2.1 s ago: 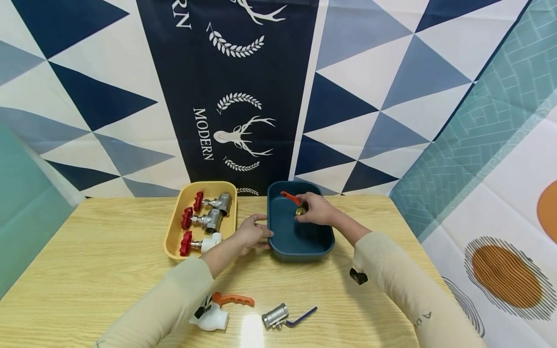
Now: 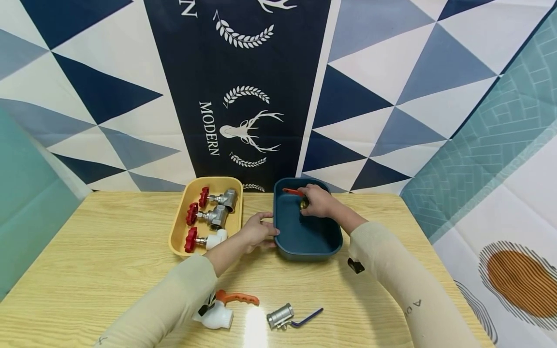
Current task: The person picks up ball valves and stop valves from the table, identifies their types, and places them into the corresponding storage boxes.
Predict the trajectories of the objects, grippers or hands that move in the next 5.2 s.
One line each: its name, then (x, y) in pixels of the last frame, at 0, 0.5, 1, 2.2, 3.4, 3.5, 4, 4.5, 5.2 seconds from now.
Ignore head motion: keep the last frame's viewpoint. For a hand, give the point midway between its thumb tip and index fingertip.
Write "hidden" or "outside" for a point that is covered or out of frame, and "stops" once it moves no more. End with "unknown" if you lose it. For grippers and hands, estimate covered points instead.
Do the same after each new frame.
right hand: (308, 201) (309, 199) (309, 198) (308, 197) (308, 199) (308, 199) (308, 199) (309, 201) (333, 197)

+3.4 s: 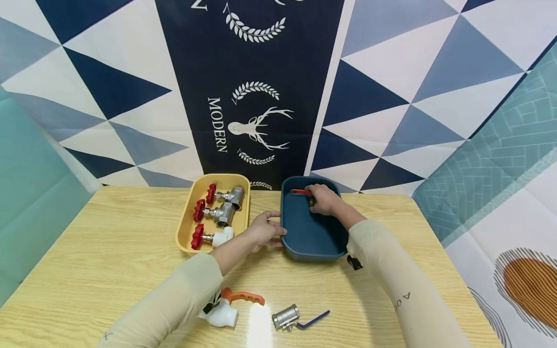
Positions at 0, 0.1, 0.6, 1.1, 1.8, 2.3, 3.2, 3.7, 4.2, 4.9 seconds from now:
left hand: (293, 222) (293, 222) (293, 223) (293, 223) (290, 221) (283, 222) (251, 282) (244, 302) (243, 310) (243, 310)
right hand: (316, 199) (316, 199) (317, 199) (318, 200) (343, 197) (353, 208) stops

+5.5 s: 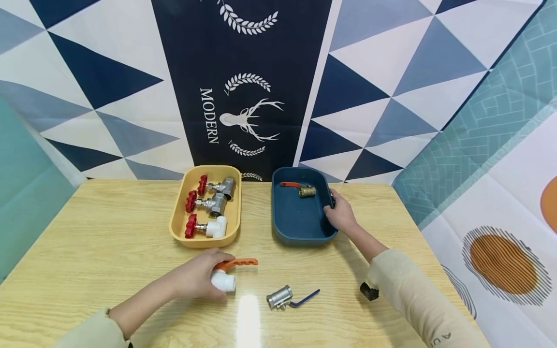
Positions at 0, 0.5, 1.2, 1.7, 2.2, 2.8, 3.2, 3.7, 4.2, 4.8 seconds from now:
white plastic ball valve with orange lever: (221, 277) (229, 266) (244, 240) (253, 233) (261, 227) (268, 218) (273, 216) (277, 214) (280, 211) (284, 208)
left hand: (241, 278) (250, 265) (265, 242) (272, 234) (281, 228) (286, 220) (289, 217) (294, 215) (296, 212) (299, 209)

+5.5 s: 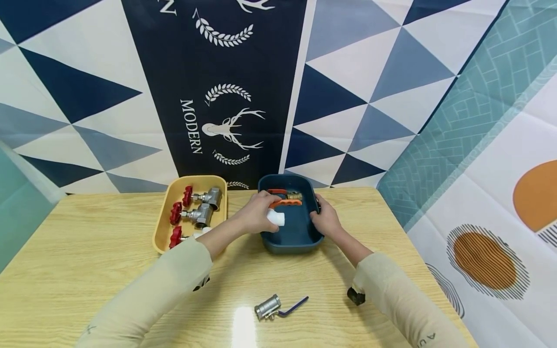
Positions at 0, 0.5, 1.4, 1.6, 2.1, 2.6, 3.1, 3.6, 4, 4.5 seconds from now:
white plastic ball valve with orange lever: (274, 214) (279, 212) (282, 211) stops

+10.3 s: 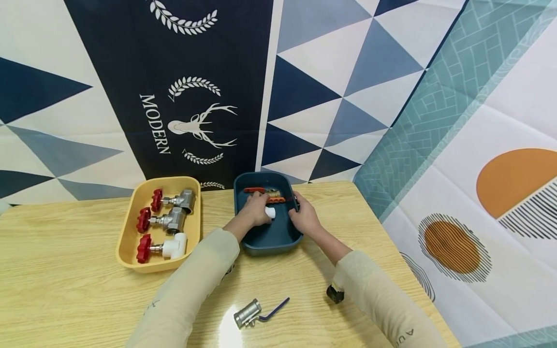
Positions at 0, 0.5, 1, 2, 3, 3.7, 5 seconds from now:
left hand: (281, 207) (281, 208) (282, 209) (282, 202) (269, 216) (257, 239) (267, 297)

